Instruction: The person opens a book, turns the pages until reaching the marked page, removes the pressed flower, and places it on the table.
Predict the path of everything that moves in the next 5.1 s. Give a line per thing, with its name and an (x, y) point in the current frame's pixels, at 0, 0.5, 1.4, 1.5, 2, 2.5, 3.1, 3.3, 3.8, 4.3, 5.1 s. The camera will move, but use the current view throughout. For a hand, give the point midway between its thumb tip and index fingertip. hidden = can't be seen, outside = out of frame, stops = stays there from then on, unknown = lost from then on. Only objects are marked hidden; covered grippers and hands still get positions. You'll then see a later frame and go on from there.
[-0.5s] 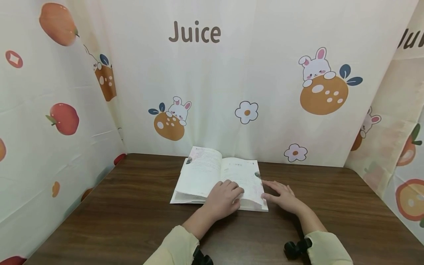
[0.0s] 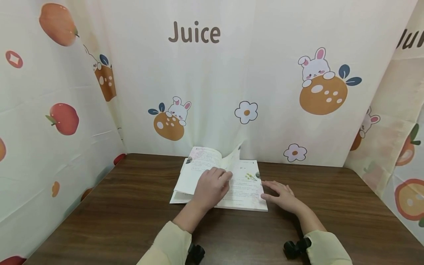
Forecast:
small yellow pressed flower: (250, 177) (250, 177) (250, 177) (250, 177) (250, 177) (250, 177) (250, 177) (248, 176) (251, 177) (253, 176) (290, 181)
left hand: (228, 179) (206, 164) (186, 190) (187, 191) (188, 193) (197, 193) (214, 190) (219, 193) stops

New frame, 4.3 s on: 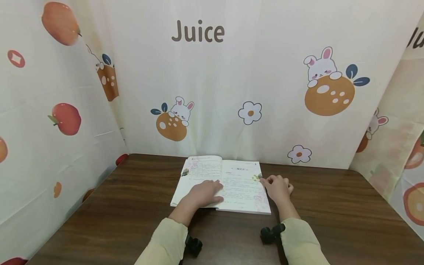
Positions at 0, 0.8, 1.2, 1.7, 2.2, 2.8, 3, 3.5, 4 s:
white paperback book with illustrated cover: (223, 184) (223, 184) (223, 184) (222, 184) (221, 184) (239, 186) (242, 182) (243, 187) (242, 183)
small yellow pressed flower: (256, 177) (294, 183) stops
left hand: (223, 194) (222, 194) (223, 196) (214, 200) (183, 186) (221, 182) (228, 204) (229, 209) unknown
right hand: (265, 182) (302, 191) (305, 187) (268, 201) (266, 201) (274, 187) (279, 184) (268, 197) (282, 152)

